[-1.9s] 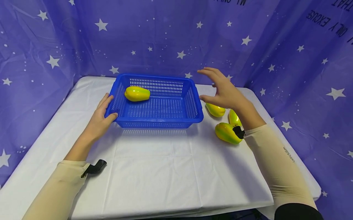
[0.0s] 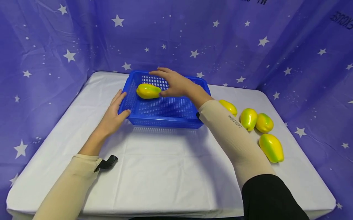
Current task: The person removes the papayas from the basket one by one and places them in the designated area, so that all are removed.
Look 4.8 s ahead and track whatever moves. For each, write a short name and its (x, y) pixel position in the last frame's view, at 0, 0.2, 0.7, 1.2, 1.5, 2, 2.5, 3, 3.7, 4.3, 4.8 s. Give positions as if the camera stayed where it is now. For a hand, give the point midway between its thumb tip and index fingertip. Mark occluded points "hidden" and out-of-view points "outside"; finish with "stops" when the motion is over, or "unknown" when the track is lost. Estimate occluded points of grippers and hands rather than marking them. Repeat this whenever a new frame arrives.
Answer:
yellow-green papaya: (148, 91) (148, 91) (148, 91) (147, 91) (146, 92) (147, 93) (150, 96) (153, 96) (158, 87) (177, 80) (203, 81)
right hand: (152, 84) (150, 83) (143, 84) (143, 93) (142, 95) (143, 95) (147, 96) (150, 96) (156, 86) (176, 79) (203, 81)

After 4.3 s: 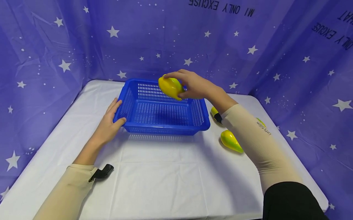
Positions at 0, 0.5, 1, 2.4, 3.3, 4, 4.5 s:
yellow-green papaya: (172, 87) (196, 88) (229, 97) (259, 125) (255, 152) (250, 164) (251, 165)
right hand: (170, 87) (196, 88) (232, 98) (263, 127) (257, 154) (252, 165) (252, 166)

